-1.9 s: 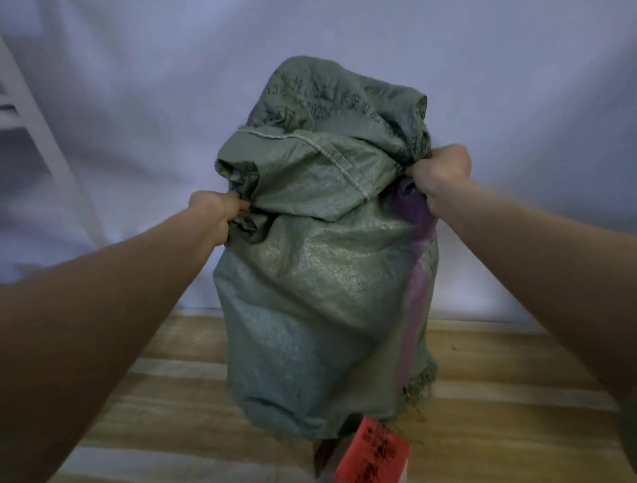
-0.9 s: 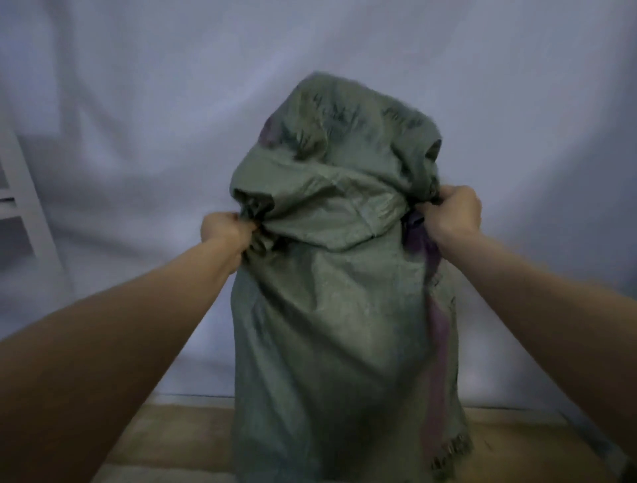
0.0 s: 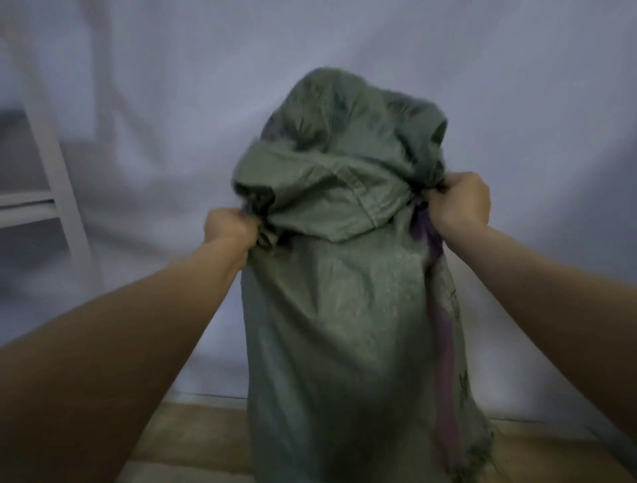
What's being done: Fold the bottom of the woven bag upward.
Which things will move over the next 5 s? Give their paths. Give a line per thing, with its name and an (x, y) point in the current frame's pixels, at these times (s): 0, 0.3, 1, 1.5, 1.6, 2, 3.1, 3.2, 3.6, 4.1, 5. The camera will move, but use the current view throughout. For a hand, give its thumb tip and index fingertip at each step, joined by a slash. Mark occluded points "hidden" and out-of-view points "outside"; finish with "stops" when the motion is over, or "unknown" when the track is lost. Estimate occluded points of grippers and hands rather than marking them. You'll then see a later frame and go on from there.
green woven bag with purple stripe: (348, 284) (347, 304) (320, 298) (313, 303) (314, 303) (316, 299) (317, 265) (316, 260) (309, 268) (301, 222) (317, 324)
left hand: (262, 219)/(257, 227) (263, 230)/(254, 234) (235, 223)/(228, 230) (232, 232)/(221, 236) (235, 233)/(222, 236) (237, 234)/(224, 244) (241, 200)/(231, 205) (237, 187)/(229, 190) (227, 202)/(218, 205) (208, 155)/(200, 153) (242, 278)/(228, 286)
right hand: (432, 196)/(428, 198) (427, 215)/(424, 220) (397, 198)/(392, 200) (390, 206)/(383, 206) (391, 208)/(383, 209) (396, 210)/(394, 210) (411, 176)/(401, 178) (413, 164)/(404, 168) (398, 176)/(388, 181) (411, 118)/(402, 123) (403, 267)/(400, 262)

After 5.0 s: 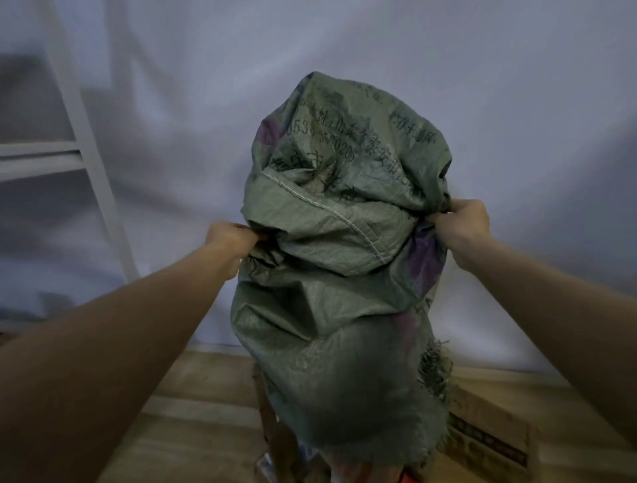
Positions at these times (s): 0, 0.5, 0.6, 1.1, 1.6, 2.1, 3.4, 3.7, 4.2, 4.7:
green woven bag with purple stripe: (345, 274) (341, 296) (339, 301) (341, 301) (344, 207) (335, 225) (338, 208) (340, 193) (341, 204) (339, 194)
left hand: (274, 230)/(260, 237) (282, 255)/(243, 265) (282, 266)/(246, 275) (271, 263)/(268, 271) (270, 173)/(259, 173) (259, 178)/(251, 177) (259, 169)/(250, 174) (259, 157)/(245, 161) (263, 166)/(249, 170) (259, 156)/(245, 160)
right hand: (429, 221)/(426, 217) (411, 251)/(429, 260) (407, 260)/(427, 273) (407, 262)/(416, 259) (421, 176)/(429, 164) (427, 179)/(433, 171) (421, 169)/(425, 167) (423, 152)/(425, 145) (421, 163)/(422, 160) (422, 150)/(426, 143)

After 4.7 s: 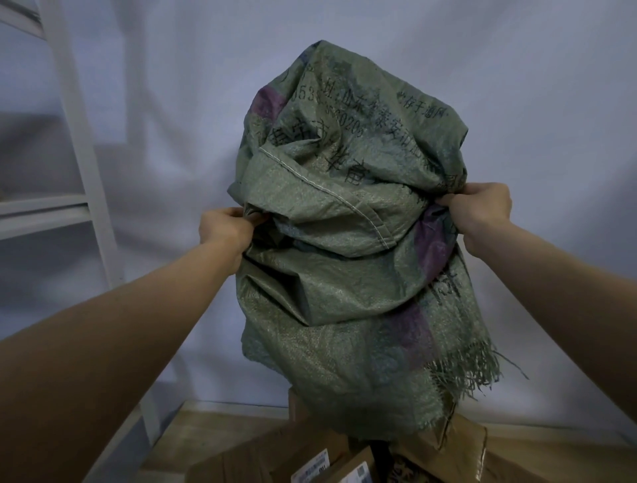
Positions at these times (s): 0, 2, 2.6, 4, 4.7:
green woven bag with purple stripe: (353, 244) hidden (472, 210) (385, 370) (371, 369)

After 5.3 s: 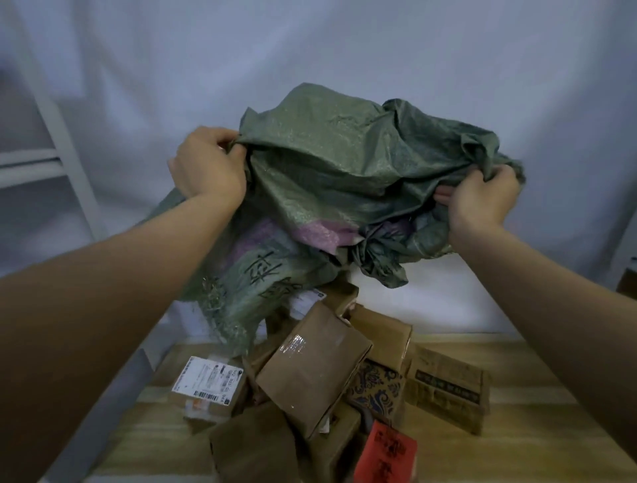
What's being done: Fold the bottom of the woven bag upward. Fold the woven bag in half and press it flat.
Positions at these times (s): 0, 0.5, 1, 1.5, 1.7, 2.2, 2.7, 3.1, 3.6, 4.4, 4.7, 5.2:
green woven bag with purple stripe: (333, 194) (383, 196) (379, 239) (353, 384) (353, 387) (371, 392) (350, 382) (344, 363) (326, 341) (341, 355) (341, 345) (352, 365)
left hand: (237, 139)/(240, 135) (197, 119)/(196, 106) (234, 144)/(215, 105) (304, 356)/(277, 319) (305, 366)/(287, 332) outside/(276, 466) outside/(250, 476) outside/(250, 463) (187, 433)/(189, 404) (238, 399)/(231, 393) (184, 318)/(193, 321) (215, 359)/(220, 327)
right hand: (479, 173)/(474, 170) (582, 154)/(581, 149) (557, 156)/(582, 141) (417, 332)/(440, 299) (408, 346)/(426, 313) outside/(331, 433) (371, 431)/(354, 402) (377, 391)/(366, 370) (361, 382)/(350, 359) (367, 373)/(351, 348) (378, 362)/(361, 340) (351, 438)/(352, 368)

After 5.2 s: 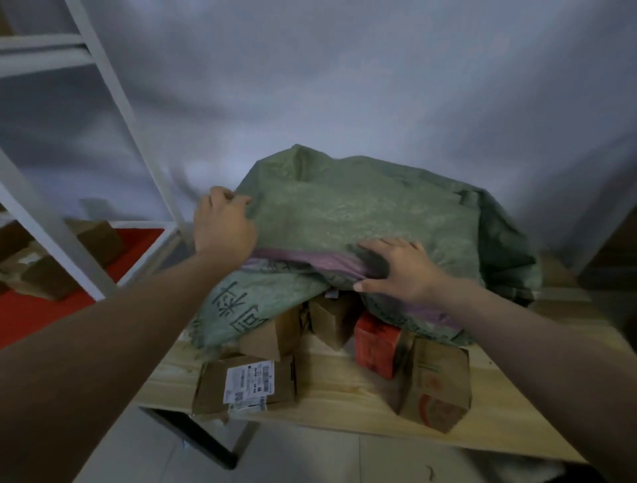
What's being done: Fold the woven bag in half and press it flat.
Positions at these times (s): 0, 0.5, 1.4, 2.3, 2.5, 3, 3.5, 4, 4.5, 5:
green woven bag with purple stripe: (358, 234) (376, 241) (395, 242) (396, 247) (391, 249) (381, 242) (330, 217) (344, 162) outside (373, 113)
left hand: (243, 223)/(245, 200) (431, 316)/(429, 270) (407, 308)/(399, 283) (341, 329)/(329, 269) (295, 311)/(281, 252) (277, 223)/(274, 226) (255, 241)/(236, 230) (213, 115)/(224, 131) outside (161, 41)/(169, 45)
right hand: (353, 284)/(359, 240) (519, 302)/(525, 285) (604, 278)/(598, 259) (451, 310)/(443, 294) (460, 284)/(451, 276) (423, 309)/(425, 271) (466, 174)/(468, 166) (473, 110)/(476, 120) outside (564, 78)/(551, 85)

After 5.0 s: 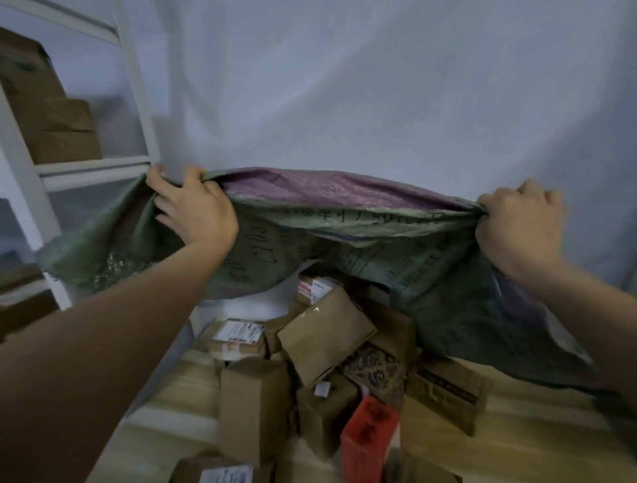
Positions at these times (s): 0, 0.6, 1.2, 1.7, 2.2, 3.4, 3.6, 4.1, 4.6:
green woven bag with purple stripe: (353, 239) (328, 279) (332, 300) (365, 288) (372, 288) (379, 289) (377, 289) (380, 292) (373, 253)
left hand: (202, 184)/(207, 185) (221, 233)/(220, 237) (259, 275)/(248, 278) (367, 282)/(356, 266) (342, 264)/(328, 273) (360, 290)/(336, 273) (351, 318)/(330, 280) (322, 304)/(324, 293) (337, 318)/(339, 306)
right hand: (503, 224)/(494, 228) (471, 251)/(464, 249) (383, 287)/(387, 274) (417, 281)/(406, 258) (502, 297)/(497, 306) (405, 322)/(407, 289) (403, 310)/(414, 297) (449, 311)/(453, 325) (414, 194)/(415, 188)

